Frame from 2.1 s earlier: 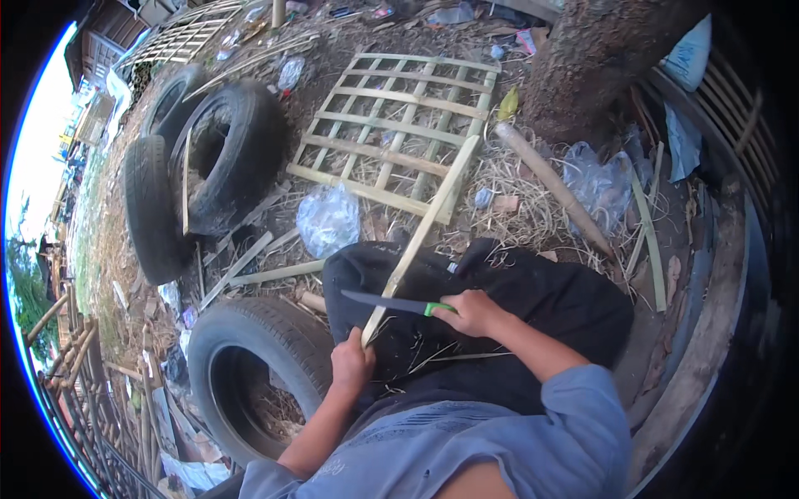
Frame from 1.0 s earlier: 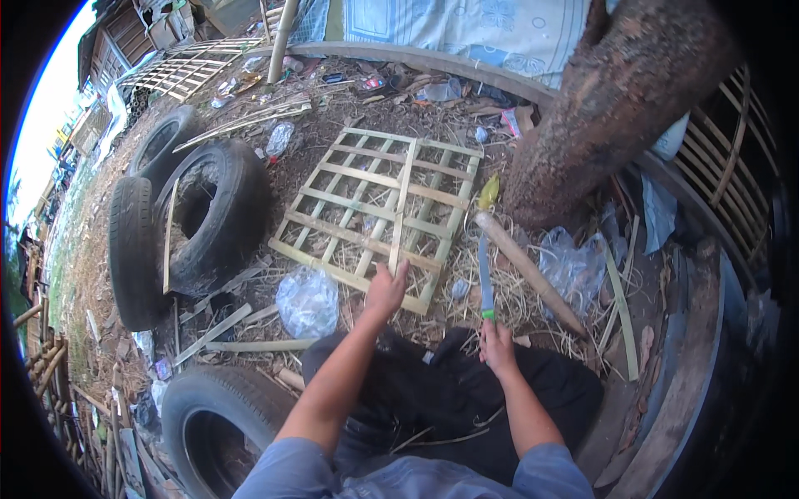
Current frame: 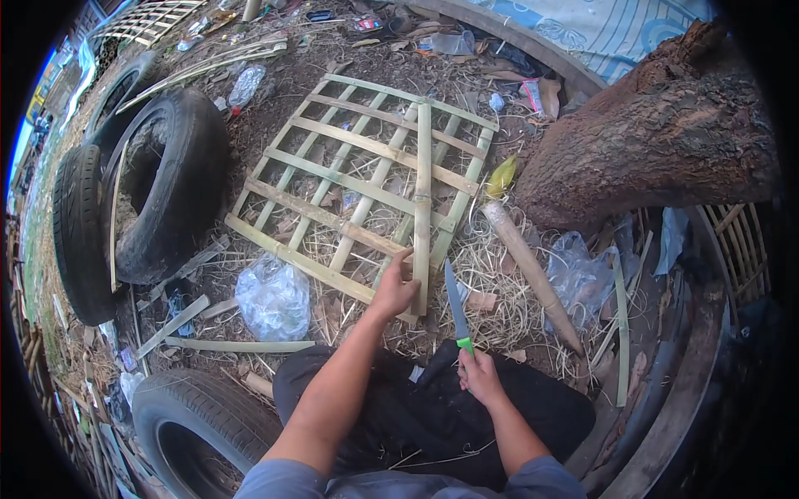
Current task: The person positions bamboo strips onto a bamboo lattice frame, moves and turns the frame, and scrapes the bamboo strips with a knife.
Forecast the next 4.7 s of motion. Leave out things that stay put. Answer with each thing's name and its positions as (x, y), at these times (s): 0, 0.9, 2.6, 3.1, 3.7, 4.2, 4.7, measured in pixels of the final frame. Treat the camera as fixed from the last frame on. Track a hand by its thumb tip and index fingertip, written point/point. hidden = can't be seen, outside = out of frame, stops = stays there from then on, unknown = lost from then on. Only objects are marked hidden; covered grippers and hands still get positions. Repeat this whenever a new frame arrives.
wide pale bamboo strip: (423, 203) (425, 201) (403, 207) (402, 217) (404, 219) (399, 208) (343, 256)
knife with green handle: (459, 319) (454, 323) hidden hidden (447, 324) (482, 318) (475, 321)
left hand: (416, 283)/(409, 248) (420, 283)/(413, 247) (424, 287)/(417, 267) (420, 299)/(413, 277) (419, 302)/(420, 271) (440, 295)/(436, 263) (431, 245)/(421, 240)

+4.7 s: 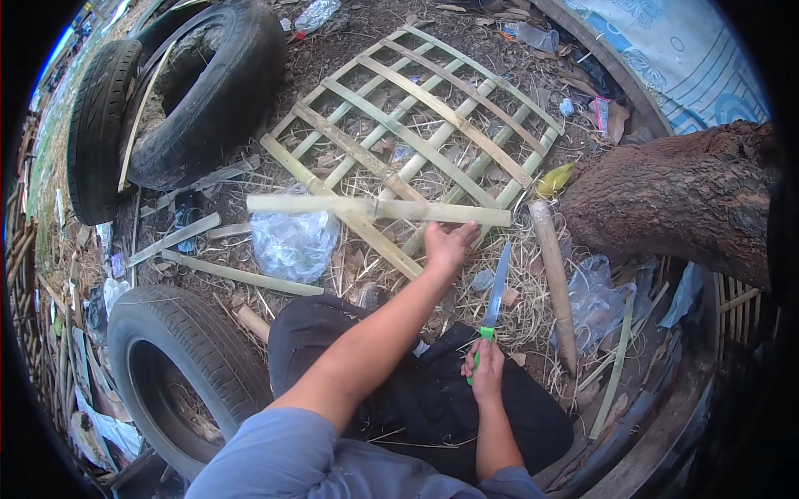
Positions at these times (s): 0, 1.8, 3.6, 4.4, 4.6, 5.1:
wide pale bamboo strip: (378, 208) (410, 182) (427, 178) (435, 175) (449, 174) (344, 321)
knife with green handle: (492, 312) (487, 314) (481, 317) (476, 316) (488, 313) (525, 322)
left hand: (472, 223)/(462, 215) (410, 200)/(407, 176) (402, 188)/(410, 164) (403, 185)/(414, 162) (408, 182)/(422, 159) (292, 344)/(291, 328)
right hand: (485, 339)/(473, 351) (481, 344)/(468, 356) (479, 342)/(465, 355) (474, 343)/(461, 355) (480, 341)/(469, 353) (503, 357)/(491, 359)

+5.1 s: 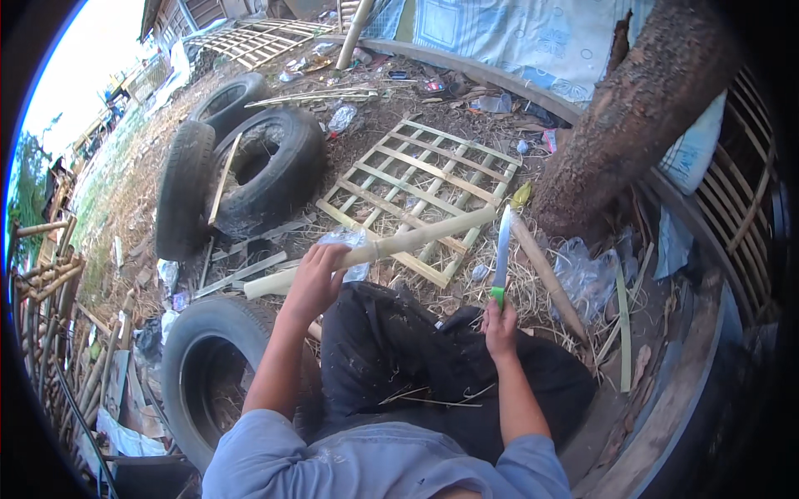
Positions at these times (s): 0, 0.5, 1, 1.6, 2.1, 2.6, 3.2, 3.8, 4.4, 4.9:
wide pale bamboo strip: (377, 249) (437, 325) (443, 315) (421, 260) (423, 259) (423, 259) (424, 257) (426, 183) (458, 202) (456, 202)
knife with green handle: (501, 268) (531, 283) (539, 283) (542, 283) (529, 282) (522, 284) (522, 281) (520, 283) (500, 293) (497, 298)
left hand: (347, 271)/(348, 250) (410, 349)/(414, 324) (381, 354)/(377, 330) (381, 330)/(374, 337) (387, 323)/(381, 336) (390, 326)/(383, 335) (389, 326)/(381, 335) (415, 236)/(403, 243) (451, 240)/(438, 240) (453, 239)/(442, 236)
right hand: (493, 297)/(488, 307) (504, 298)/(502, 296) (511, 293)/(513, 308) (520, 291)/(518, 302) (509, 294)/(507, 295) (503, 296)/(502, 298) (500, 296)/(499, 299) (499, 296)/(500, 299) (483, 312)/(483, 315) (481, 317)/(481, 321)

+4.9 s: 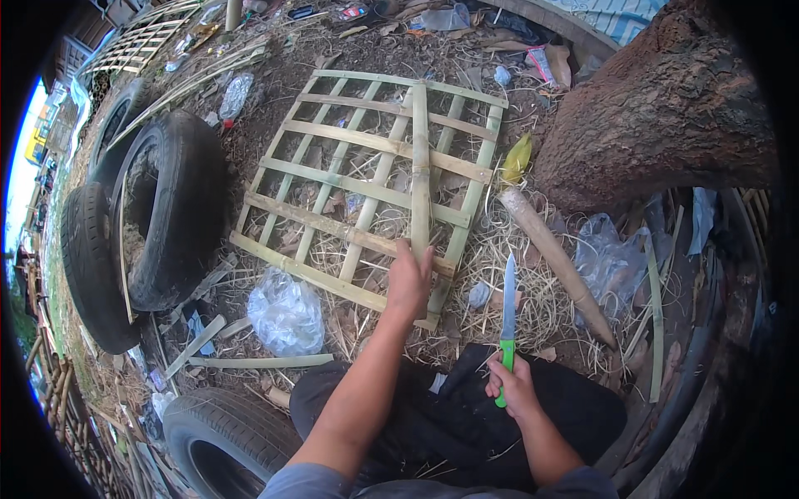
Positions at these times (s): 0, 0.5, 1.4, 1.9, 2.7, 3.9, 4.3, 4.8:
left hand: (429, 249)/(411, 244) (438, 267)/(412, 241) (437, 272)/(408, 235) (436, 273)/(411, 237) (438, 272)/(411, 234) (407, 270)/(393, 234) (394, 265)/(381, 236) (410, 270)/(394, 253)

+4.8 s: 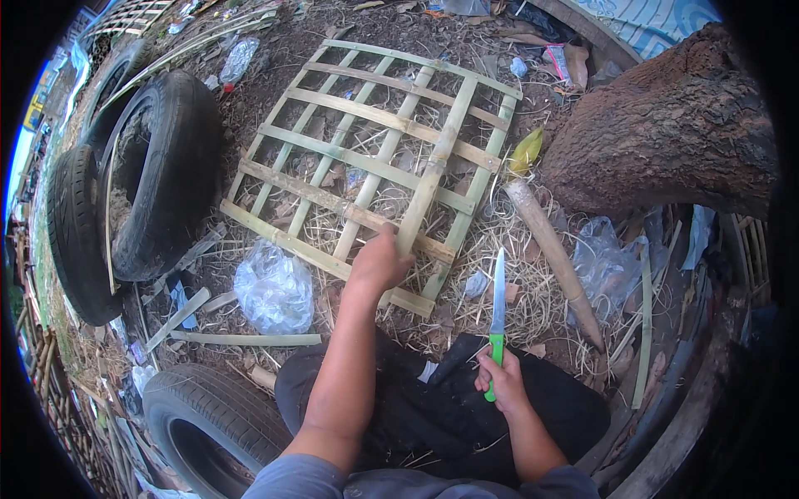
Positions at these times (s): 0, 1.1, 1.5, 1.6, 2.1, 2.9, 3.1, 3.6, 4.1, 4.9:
wide pale bamboo strip: (429, 180) (414, 160) (428, 171) (429, 173) (431, 177) (434, 162) (419, 147) stops
knife with green handle: hidden hidden hidden (496, 327) (495, 329) (494, 332) (488, 337) stops
left hand: (407, 253)/(391, 234) (427, 224)/(425, 220) (437, 236)/(434, 231) (436, 237)/(433, 231) (440, 240)/(438, 233) (445, 223)/(446, 212) (433, 197)/(433, 189) (426, 199)/(427, 192) (431, 201)/(431, 193) (435, 202)/(422, 185)

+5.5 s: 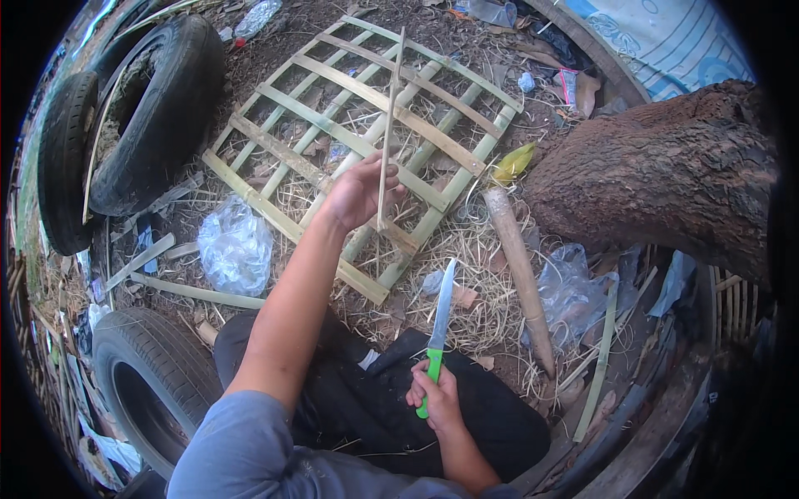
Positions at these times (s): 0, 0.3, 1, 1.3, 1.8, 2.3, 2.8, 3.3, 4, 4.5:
wide pale bamboo strip: (390, 122) (371, 127) (129, 192) (233, 263) (343, 301) (343, 303) (342, 310) (326, 317) (343, 122) (351, 112)
knife with green handle: (436, 341) (434, 337) (426, 322) (448, 324) (435, 323) (436, 320) (437, 319) (441, 320) (426, 323) (428, 324)
left hand: (382, 156)/(398, 146) (352, 144)/(383, 161) (144, 332)/(140, 321) (220, 379)/(208, 366) (286, 379)/(264, 374) (287, 382)/(266, 374) (288, 388)/(268, 378) (265, 363)/(249, 346) (286, 150)/(283, 134) (291, 137)/(292, 119)
right hand: (415, 372)/(414, 369) (412, 370)/(412, 369) (403, 345)/(406, 345) (437, 342)/(425, 346) (433, 344)/(417, 346) (434, 341)/(420, 344) (431, 340)/(420, 343) (436, 340)/(425, 344) (422, 350)/(413, 357) (424, 350)/(411, 358)

